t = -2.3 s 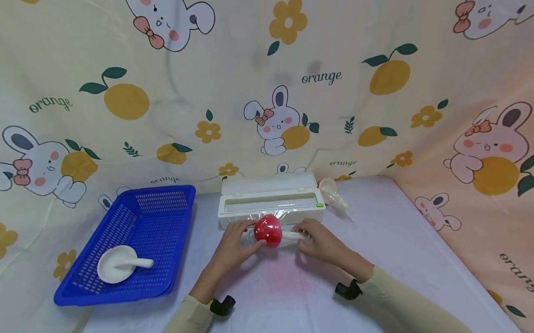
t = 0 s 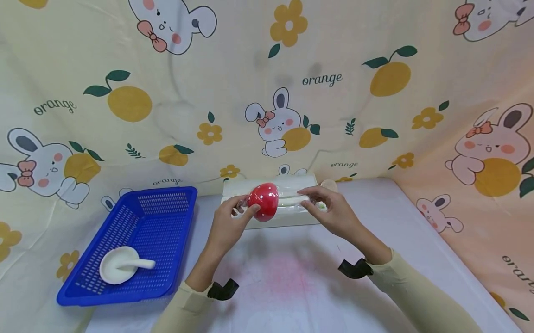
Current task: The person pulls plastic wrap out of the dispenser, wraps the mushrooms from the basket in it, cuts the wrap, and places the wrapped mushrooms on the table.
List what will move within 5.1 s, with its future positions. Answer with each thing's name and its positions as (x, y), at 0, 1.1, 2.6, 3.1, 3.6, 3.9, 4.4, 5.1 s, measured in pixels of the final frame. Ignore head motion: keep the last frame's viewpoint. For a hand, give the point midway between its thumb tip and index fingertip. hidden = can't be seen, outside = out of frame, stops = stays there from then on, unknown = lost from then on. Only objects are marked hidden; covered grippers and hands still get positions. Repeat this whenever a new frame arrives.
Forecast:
red-capped toy mushroom: (269, 202) (270, 236) (272, 235) (274, 235) (276, 235) (280, 232) stops
left hand: (260, 201) (261, 234) (268, 234) (267, 233) (267, 224) (273, 217) (278, 211) (305, 204)
right hand: (305, 200) (302, 240) (302, 235) (307, 235) (324, 218) (324, 209) (318, 205) (318, 203)

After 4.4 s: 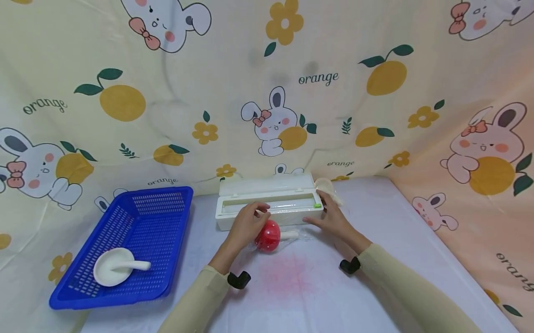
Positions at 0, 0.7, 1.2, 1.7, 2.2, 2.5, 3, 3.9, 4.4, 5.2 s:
left hand: (275, 211) (301, 203) (315, 202) (320, 204) (322, 206) (320, 206) (318, 207) (312, 207) stops

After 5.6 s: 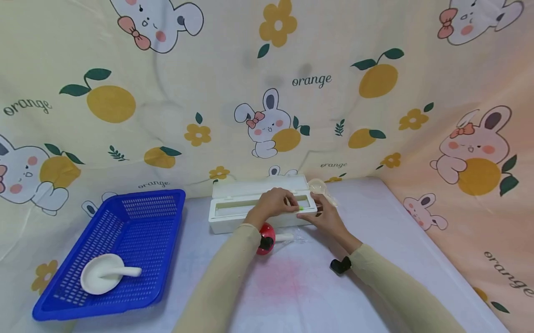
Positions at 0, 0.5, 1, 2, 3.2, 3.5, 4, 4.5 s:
green cutter slider: (300, 208) (268, 211) (251, 213) hidden (213, 217) stops
left hand: (302, 209) (271, 212) (251, 214) (235, 219) (249, 234) (256, 244) (255, 238) (256, 234)
right hand: (309, 205) (309, 205) (309, 205) (310, 204) (304, 235) (301, 243) (295, 251) (290, 237)

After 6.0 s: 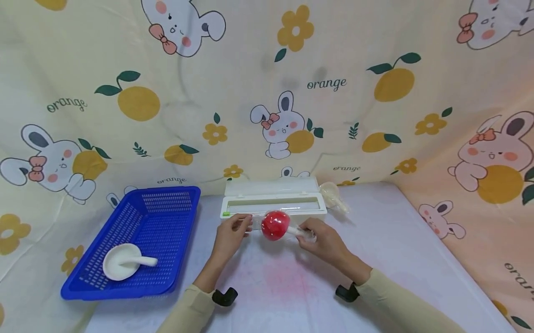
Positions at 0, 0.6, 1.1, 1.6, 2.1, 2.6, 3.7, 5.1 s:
red-capped toy mushroom: (279, 227) (275, 230) (275, 228) (265, 219) (268, 222) stops
left hand: (258, 218) (265, 217) (271, 220) (257, 214) (260, 217) (264, 220) (266, 214) (262, 217)

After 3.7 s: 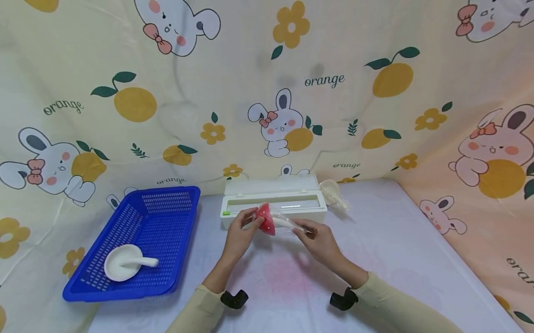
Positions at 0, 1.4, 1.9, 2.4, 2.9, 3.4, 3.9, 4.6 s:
red-capped toy mushroom: (271, 220) (270, 220) (274, 224) (277, 228) (278, 227) (312, 195) (348, 180) (358, 190)
left hand: (265, 213) (262, 216) (261, 215) (265, 220) (265, 217) (241, 209) stops
right hand: (297, 226) (296, 233) (299, 233) (300, 235) (304, 237) (335, 211) (366, 197) (375, 204)

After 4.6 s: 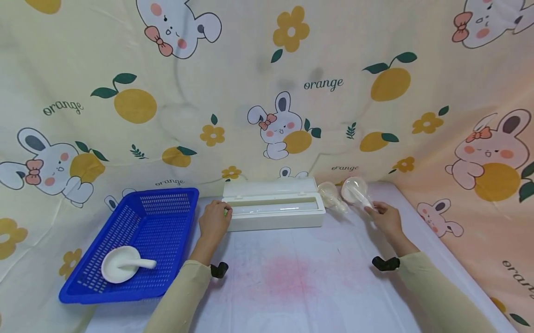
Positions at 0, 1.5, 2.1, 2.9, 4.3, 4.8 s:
clear plastic wrap sheet: hidden hidden (272, 204) (270, 203) (271, 193) (271, 188)
left hand: (237, 210) (233, 202) (238, 203) (236, 204) (234, 189) (232, 181)
right hand: (373, 207) (332, 199) (312, 205) (312, 204) (316, 186) (318, 178)

